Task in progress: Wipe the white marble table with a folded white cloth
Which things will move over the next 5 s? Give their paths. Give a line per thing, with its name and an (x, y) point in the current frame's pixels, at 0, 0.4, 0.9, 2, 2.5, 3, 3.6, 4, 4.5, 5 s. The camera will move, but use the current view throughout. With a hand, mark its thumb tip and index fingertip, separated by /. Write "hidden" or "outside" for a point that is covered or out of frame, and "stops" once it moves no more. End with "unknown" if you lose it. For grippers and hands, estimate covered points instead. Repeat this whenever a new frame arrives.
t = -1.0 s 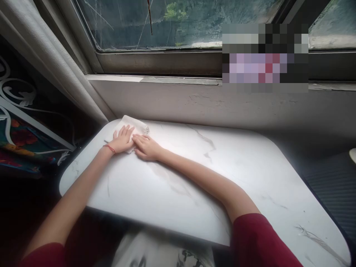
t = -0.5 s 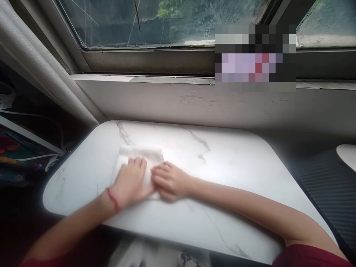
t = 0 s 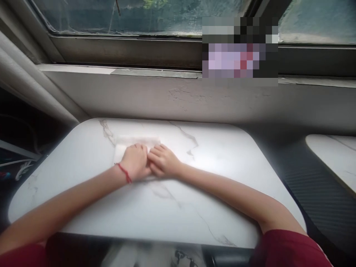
folded white cloth: (137, 154) (153, 125) (150, 160) (204, 129) (205, 127) (236, 152) (249, 208) (203, 207) (174, 193) (166, 175)
left hand: (151, 163)/(142, 152) (161, 133)/(156, 120) (165, 169)/(156, 160) (210, 133)/(206, 127) (211, 133)/(209, 126) (235, 159)/(234, 156) (254, 222)/(242, 211) (212, 226)/(220, 210) (176, 208)/(177, 194) (175, 187)/(173, 176)
right hand: (150, 162)/(150, 162) (162, 131)/(160, 130) (167, 171)/(166, 166) (216, 137)/(216, 127) (217, 137)/(216, 128) (247, 147)/(242, 154) (273, 193)/(270, 212) (222, 197)/(224, 224) (178, 192)/(167, 178) (168, 175)/(156, 168)

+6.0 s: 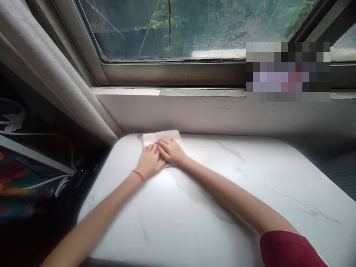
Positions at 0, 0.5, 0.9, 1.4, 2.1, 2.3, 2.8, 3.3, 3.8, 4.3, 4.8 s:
folded white cloth: (162, 148) (148, 144) (133, 141) (120, 194) (160, 202) (168, 183) (201, 143) (205, 143) (218, 163) (260, 223) (340, 228)
left hand: (164, 158)/(162, 149) (147, 150)/(146, 143) (132, 145)/(130, 135) (123, 195)/(121, 189) (159, 217)/(160, 196) (166, 194)/(167, 179) (201, 149)/(199, 142) (205, 150)/(200, 141) (222, 177)/(212, 161) (269, 244)/(254, 232) (348, 254)/(343, 233)
right hand: (158, 147)/(154, 146) (144, 141)/(140, 142) (128, 134)/(131, 140) (117, 185)/(118, 185) (160, 206)/(154, 196) (164, 184)/(161, 175) (202, 142)/(195, 138) (205, 142)/(198, 140) (218, 163)/(208, 160) (271, 231)/(251, 213) (351, 241)/(339, 222)

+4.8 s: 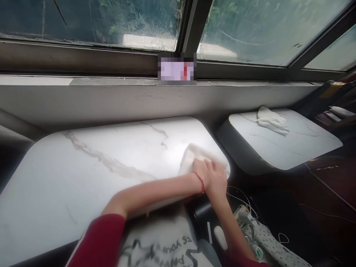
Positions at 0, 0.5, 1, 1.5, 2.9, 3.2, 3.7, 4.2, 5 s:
folded white cloth: (205, 165) (194, 142) (175, 126) (175, 129) (113, 146) (110, 174) (41, 227) (53, 168) (129, 182)
left hand: (206, 176)/(207, 167) (196, 148)/(194, 139) (177, 133)/(174, 125) (176, 138)/(174, 128) (110, 149)/(110, 147) (107, 162)/(102, 165) (58, 216)/(37, 212) (66, 163)/(53, 157) (123, 190)/(126, 185)
right hand: (206, 169)/(204, 161) (197, 142)/(194, 136) (177, 127)/(174, 122) (177, 130)/(175, 126) (131, 151)/(125, 144) (118, 180)/(121, 179) (92, 232)/(71, 229) (78, 211)/(67, 199) (120, 180)/(123, 178)

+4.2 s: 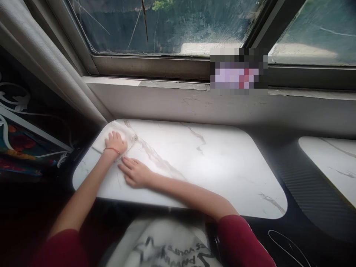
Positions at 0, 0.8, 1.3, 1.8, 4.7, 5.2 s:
folded white cloth: (115, 142) (163, 170) (184, 186) (187, 140) (222, 137) (212, 151)
left hand: (123, 140)/(116, 134) (158, 175)/(161, 172) (182, 191)/(190, 180) unknown
right hand: (124, 177)/(119, 166) (157, 165)/(159, 165) (155, 175)/(159, 179) (171, 137)/(173, 143) (210, 125)/(213, 130) (195, 141)/(197, 147)

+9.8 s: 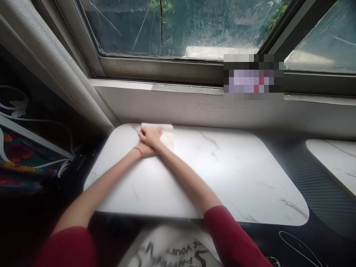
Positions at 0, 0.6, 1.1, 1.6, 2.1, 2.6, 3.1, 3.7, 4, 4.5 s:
folded white cloth: (156, 139) (103, 176) (130, 135) (145, 138) (164, 182) (188, 151) (227, 147) (288, 194) (292, 188) (256, 148)

